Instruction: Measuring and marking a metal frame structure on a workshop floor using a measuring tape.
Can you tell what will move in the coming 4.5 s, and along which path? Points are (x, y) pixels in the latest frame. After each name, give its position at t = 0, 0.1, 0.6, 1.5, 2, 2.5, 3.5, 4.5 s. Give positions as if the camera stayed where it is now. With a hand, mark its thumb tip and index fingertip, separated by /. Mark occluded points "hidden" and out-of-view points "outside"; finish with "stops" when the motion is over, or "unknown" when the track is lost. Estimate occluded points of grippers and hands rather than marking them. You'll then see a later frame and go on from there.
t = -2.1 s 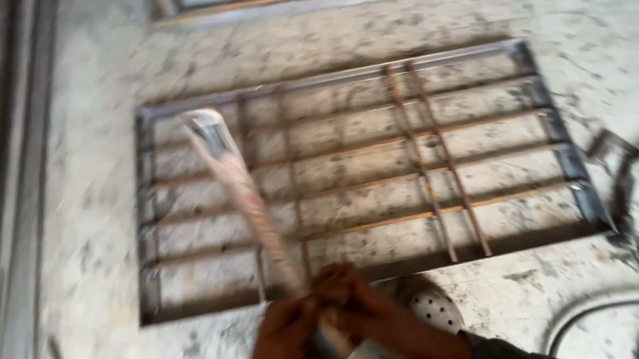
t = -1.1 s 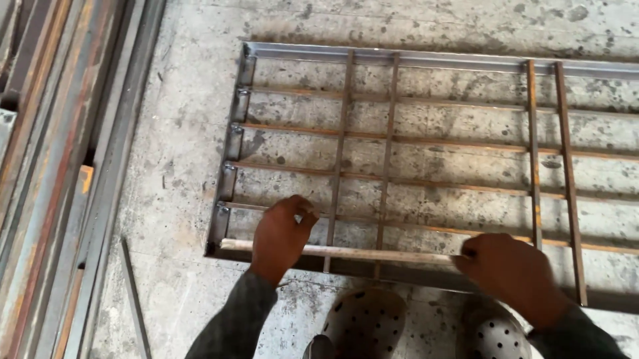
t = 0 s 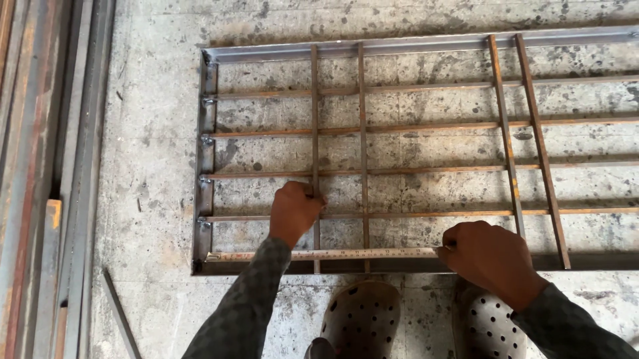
thin rusty steel bar: (316, 158) (314, 158) (321, 156) (329, 157) stops
left hand: (325, 196)/(318, 200) (321, 196)/(317, 203) (336, 206)/(320, 198) (343, 214)/(324, 198) (340, 216)/(327, 196) stops

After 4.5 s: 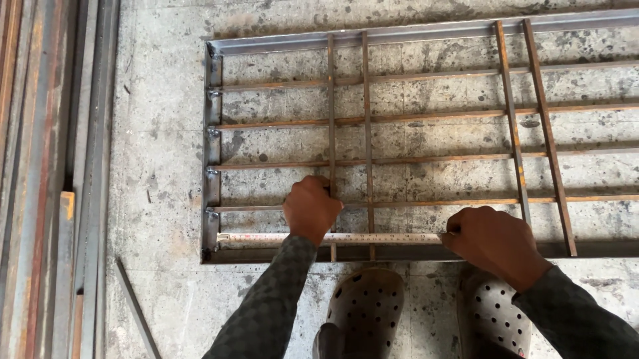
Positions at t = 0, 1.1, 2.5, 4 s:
left hand: (341, 203)/(330, 189) (344, 194)/(329, 191) (340, 190)/(336, 180) (338, 186)/(330, 172)

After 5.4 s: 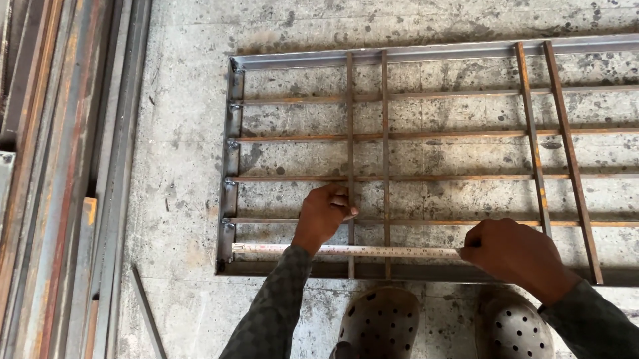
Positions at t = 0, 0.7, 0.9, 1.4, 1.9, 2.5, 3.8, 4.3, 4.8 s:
measuring tape: (371, 251) (371, 252) (371, 253) (370, 253) (370, 254) (371, 252) (455, 249) (442, 250) (442, 248)
left hand: (355, 210)/(352, 197) (352, 211)/(350, 196) (353, 210)/(350, 196) (352, 211)/(349, 197) (352, 211)/(349, 197) (352, 207)/(348, 195) (377, 195)/(370, 188) (402, 209)/(387, 208) (411, 210)/(402, 209)
right hand: (463, 253)/(468, 253) (463, 255)/(469, 255) (462, 255)/(469, 255) (462, 257)/(468, 256) (462, 258)/(468, 259) (462, 257)/(467, 255) (508, 255)/(518, 260) (504, 252)/(513, 258) (497, 250)/(507, 251)

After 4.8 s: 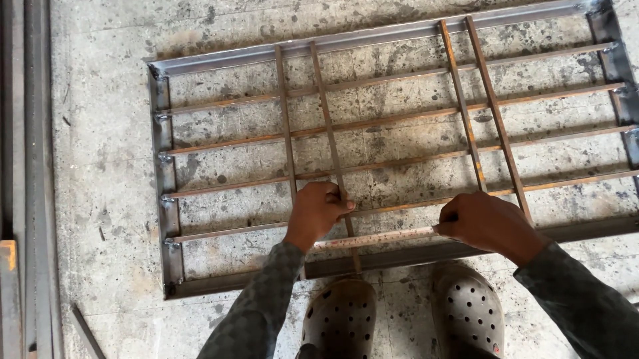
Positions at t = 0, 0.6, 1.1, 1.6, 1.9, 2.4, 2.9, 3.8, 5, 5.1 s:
left hand: (353, 204)/(345, 204) (354, 206)/(334, 203) (356, 206)/(341, 200) (349, 200)/(336, 186) (349, 194)/(336, 184) (348, 194)/(337, 184) (351, 205)/(337, 194) (355, 207)/(336, 188) stops

